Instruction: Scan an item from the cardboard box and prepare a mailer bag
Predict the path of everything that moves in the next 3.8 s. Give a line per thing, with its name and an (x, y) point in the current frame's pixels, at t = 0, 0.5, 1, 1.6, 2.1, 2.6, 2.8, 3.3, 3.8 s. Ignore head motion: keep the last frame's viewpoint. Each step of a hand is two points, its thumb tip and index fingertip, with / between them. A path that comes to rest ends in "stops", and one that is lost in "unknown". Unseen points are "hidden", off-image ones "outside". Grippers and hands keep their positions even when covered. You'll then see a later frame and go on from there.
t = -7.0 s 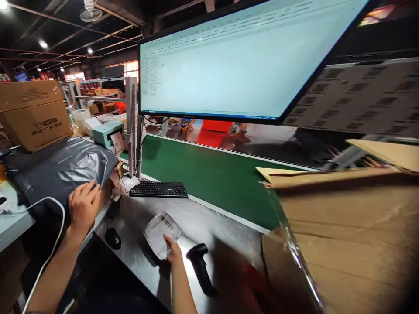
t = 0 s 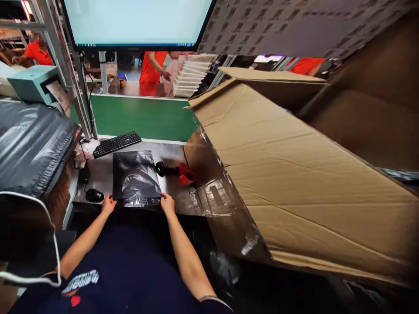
dark gray plastic mailer bag: (136, 178) (137, 182) (137, 181) (137, 179) (132, 177) (133, 178) (136, 180) (135, 190) (137, 189)
left hand: (115, 200)/(114, 195) (119, 214)/(115, 215) (119, 214)/(116, 215) (116, 214)/(114, 214) (107, 208)/(108, 201) (108, 205)/(116, 194) (107, 208)/(117, 197) (101, 218)/(115, 208) (113, 185)/(114, 188)
right hand: (164, 197)/(160, 193) (121, 212)/(119, 212) (140, 203)/(137, 206) (160, 209)/(158, 212) unknown

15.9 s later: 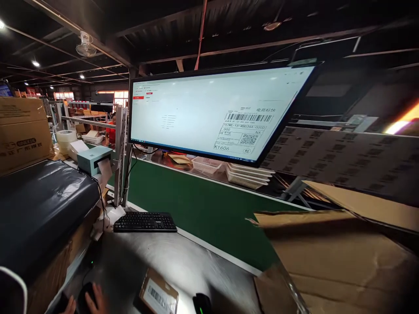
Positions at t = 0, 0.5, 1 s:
black barcode scanner: (202, 304) outside hidden

